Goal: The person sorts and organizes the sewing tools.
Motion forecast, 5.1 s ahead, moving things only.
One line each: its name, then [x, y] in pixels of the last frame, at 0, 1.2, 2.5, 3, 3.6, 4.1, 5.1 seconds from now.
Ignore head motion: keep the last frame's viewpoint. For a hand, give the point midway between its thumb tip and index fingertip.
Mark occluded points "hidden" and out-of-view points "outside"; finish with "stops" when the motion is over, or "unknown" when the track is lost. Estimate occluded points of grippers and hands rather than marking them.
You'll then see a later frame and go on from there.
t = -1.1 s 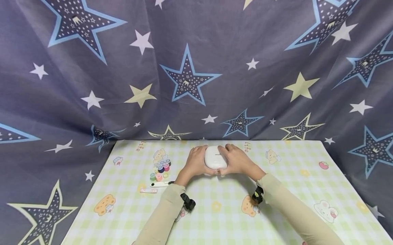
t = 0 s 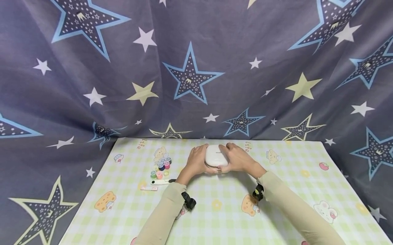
right hand: [214, 156] [218, 158] [224, 138] [225, 130] stops

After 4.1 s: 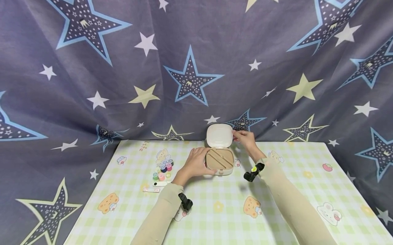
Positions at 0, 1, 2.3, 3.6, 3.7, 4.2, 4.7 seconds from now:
right hand: [228, 132] [228, 130] [212, 155] stops

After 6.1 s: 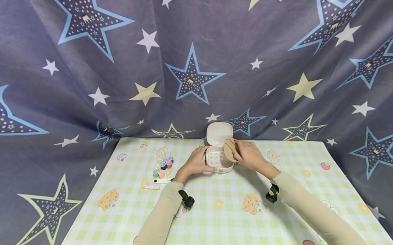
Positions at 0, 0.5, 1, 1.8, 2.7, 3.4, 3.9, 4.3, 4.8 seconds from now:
tan insert panel with straps: [232, 150] [239, 151] [242, 157] [242, 159] [243, 159] [257, 155] stops
left hand: [207, 157] [207, 157] [207, 157] [207, 157] [207, 157] [207, 157] [208, 157] [207, 155] [200, 151]
right hand: [228, 145] [237, 147] [239, 152] [238, 154] [237, 154] [226, 149] [220, 154] stops

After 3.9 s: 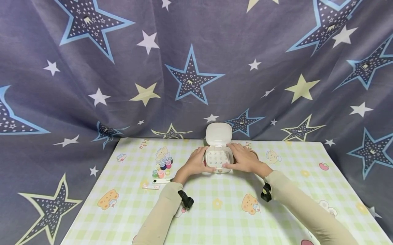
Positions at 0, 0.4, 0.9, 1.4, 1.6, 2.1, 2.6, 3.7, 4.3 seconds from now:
left hand: [207, 157] [207, 155] [199, 151] [184, 151] [179, 152] [174, 155] [173, 155] [168, 157] [167, 158]

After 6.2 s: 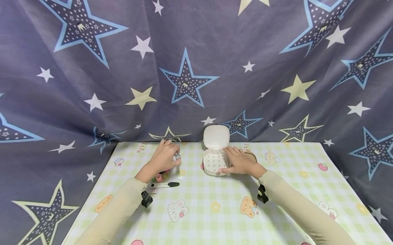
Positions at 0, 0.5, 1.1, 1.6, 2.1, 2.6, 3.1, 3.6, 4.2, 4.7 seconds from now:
blue-gray thread spool: [177, 157] [187, 155] [202, 152] [209, 153] [210, 153] [217, 153] [220, 156] [220, 157] [222, 158] [223, 158]
left hand: [174, 156] [183, 153] [198, 150] [205, 151] [207, 153] [213, 153] [217, 155] [217, 157] [219, 158] [220, 158]

